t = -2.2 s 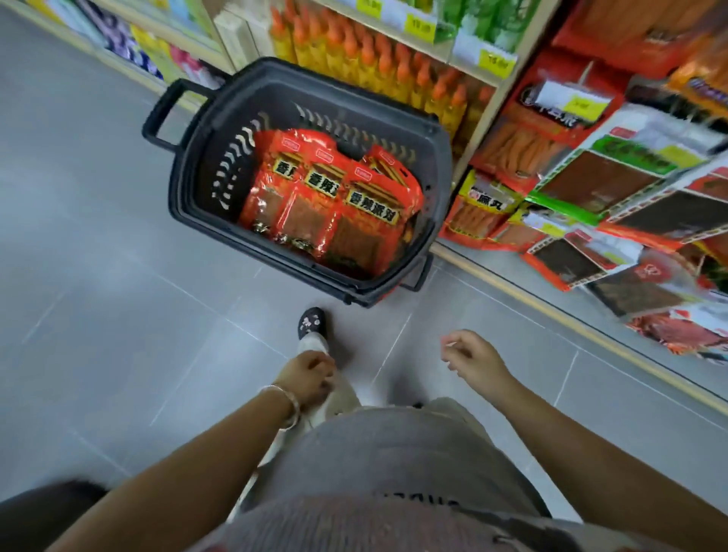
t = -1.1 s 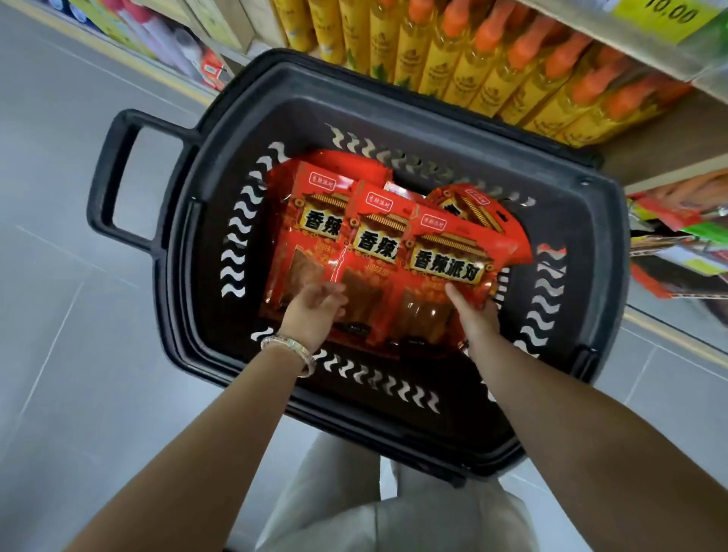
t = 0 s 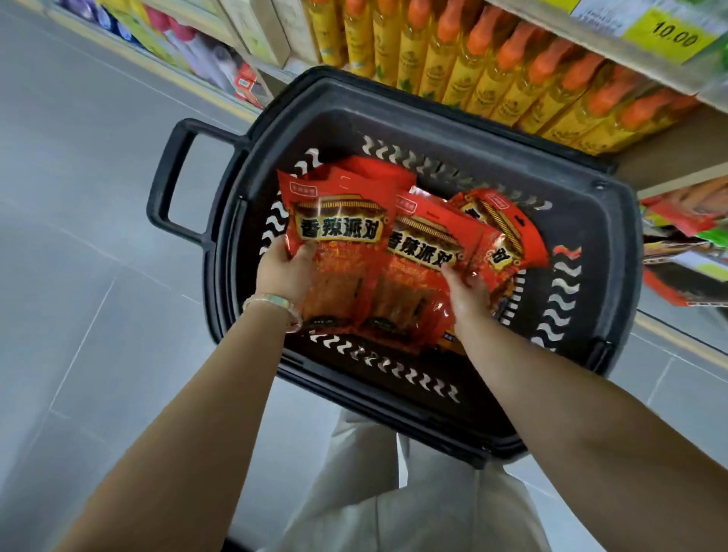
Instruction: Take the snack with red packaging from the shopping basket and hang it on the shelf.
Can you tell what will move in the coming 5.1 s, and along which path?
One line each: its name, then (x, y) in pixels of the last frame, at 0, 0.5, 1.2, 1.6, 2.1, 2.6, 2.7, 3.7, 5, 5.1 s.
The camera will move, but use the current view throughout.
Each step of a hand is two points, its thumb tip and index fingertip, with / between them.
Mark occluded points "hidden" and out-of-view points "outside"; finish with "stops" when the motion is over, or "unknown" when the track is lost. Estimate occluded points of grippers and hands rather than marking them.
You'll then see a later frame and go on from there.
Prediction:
red spicy snack packet: (336, 253) (346, 250) (471, 266) outside hidden hidden hidden hidden hidden hidden
red spicy snack packet: (414, 271) (419, 282) (642, 356) outside hidden hidden hidden hidden hidden hidden
left hand: (311, 240)/(312, 244) (325, 250)/(325, 250) (428, 269)/(429, 302) outside unknown
right hand: (442, 260)/(458, 273) (430, 279)/(447, 275) (695, 381)/(668, 355) outside unknown

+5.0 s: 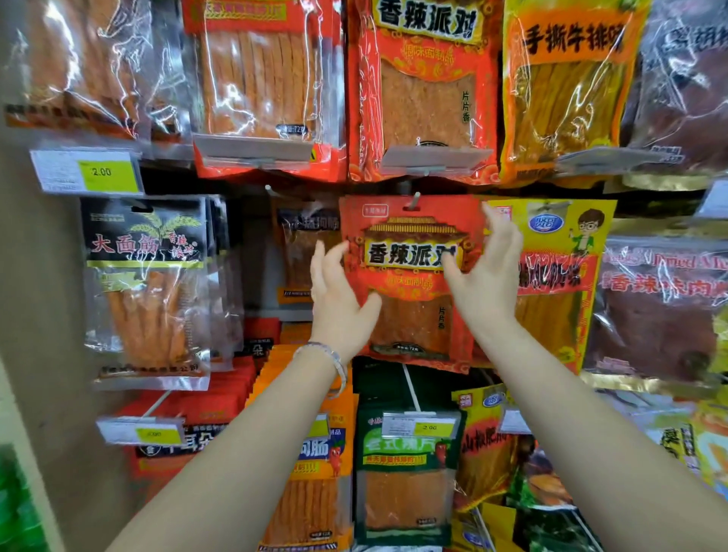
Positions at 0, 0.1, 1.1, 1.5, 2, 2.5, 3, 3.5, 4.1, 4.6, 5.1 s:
red spicy snack packet: (412, 281) (408, 279) (397, 285) stops
left hand: (374, 289)/(347, 242) (373, 314)/(353, 280) (361, 324)/(362, 307) outside unknown
right hand: (447, 252)/(486, 207) (446, 279)/(464, 232) (410, 315)/(407, 295) outside unknown

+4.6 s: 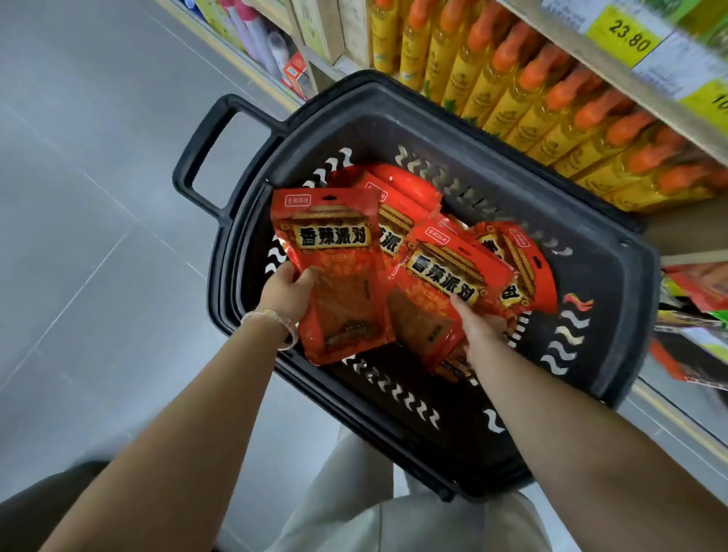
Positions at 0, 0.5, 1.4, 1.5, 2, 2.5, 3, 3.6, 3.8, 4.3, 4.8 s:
red spicy snack packet: (336, 273) (323, 275) outside outside hidden hidden hidden hidden hidden hidden hidden
red spicy snack packet: (438, 294) (456, 317) outside outside hidden hidden hidden hidden hidden hidden hidden
left hand: (313, 259)/(315, 268) (332, 282)/(328, 282) outside unknown
right hand: (452, 292)/(479, 312) (492, 317)/(490, 325) outside unknown

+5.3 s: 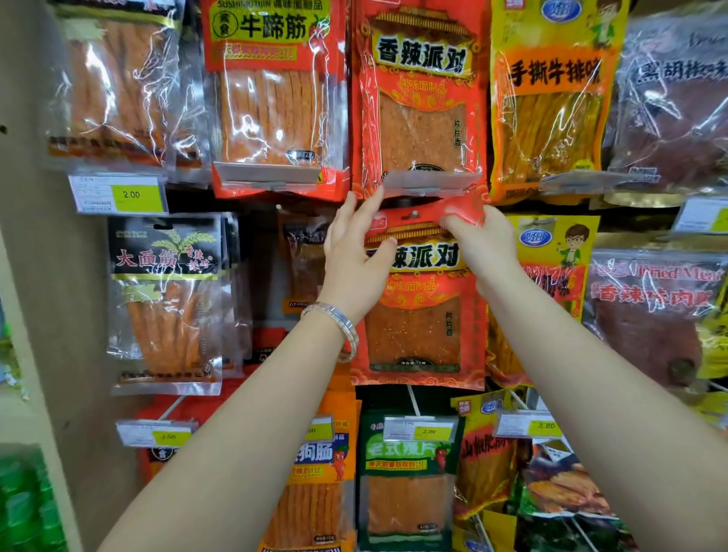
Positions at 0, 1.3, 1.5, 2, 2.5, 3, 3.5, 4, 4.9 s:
red spicy snack packet: (421, 290) (386, 277) (369, 287) stops
left hand: (390, 233)/(383, 179) (370, 328)/(366, 301) (364, 341)/(363, 324) outside unknown
right hand: (440, 213)/(447, 215) (417, 313)/(408, 290) (414, 328)/(408, 314) outside unknown

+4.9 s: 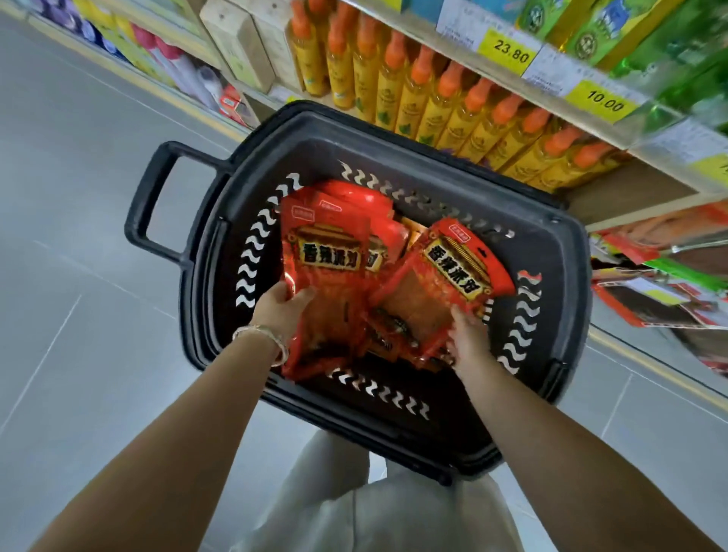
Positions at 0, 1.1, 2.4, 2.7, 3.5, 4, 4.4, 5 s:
red spicy snack packet: (325, 282) (384, 282) hidden hidden hidden hidden hidden hidden
red spicy snack packet: (438, 290) (577, 380) hidden hidden hidden hidden hidden hidden
left hand: (313, 284)/(314, 291) (374, 302)/(362, 304) unknown
right hand: (451, 303)/(450, 311) (624, 419)/(568, 405) unknown

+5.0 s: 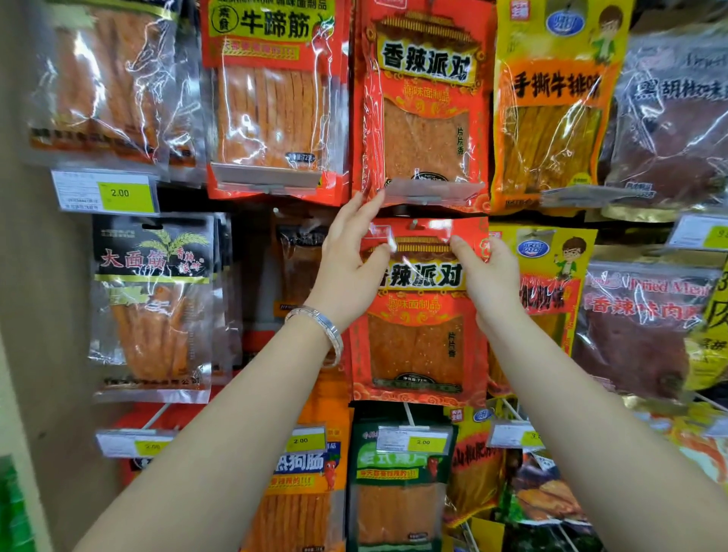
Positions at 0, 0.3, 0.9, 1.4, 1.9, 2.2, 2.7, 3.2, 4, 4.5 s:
red spicy snack packet: (419, 307) (404, 305) (402, 292) (402, 297) (402, 297) hidden hidden hidden hidden hidden
left hand: (382, 240)/(383, 186) (374, 295)/(380, 251) (367, 341)/(358, 299) (360, 332)/(356, 312) outside outside unknown
right hand: (454, 233)/(456, 247) (445, 272)/(483, 247) (424, 325)/(426, 284) (413, 316)/(413, 295) outside outside unknown

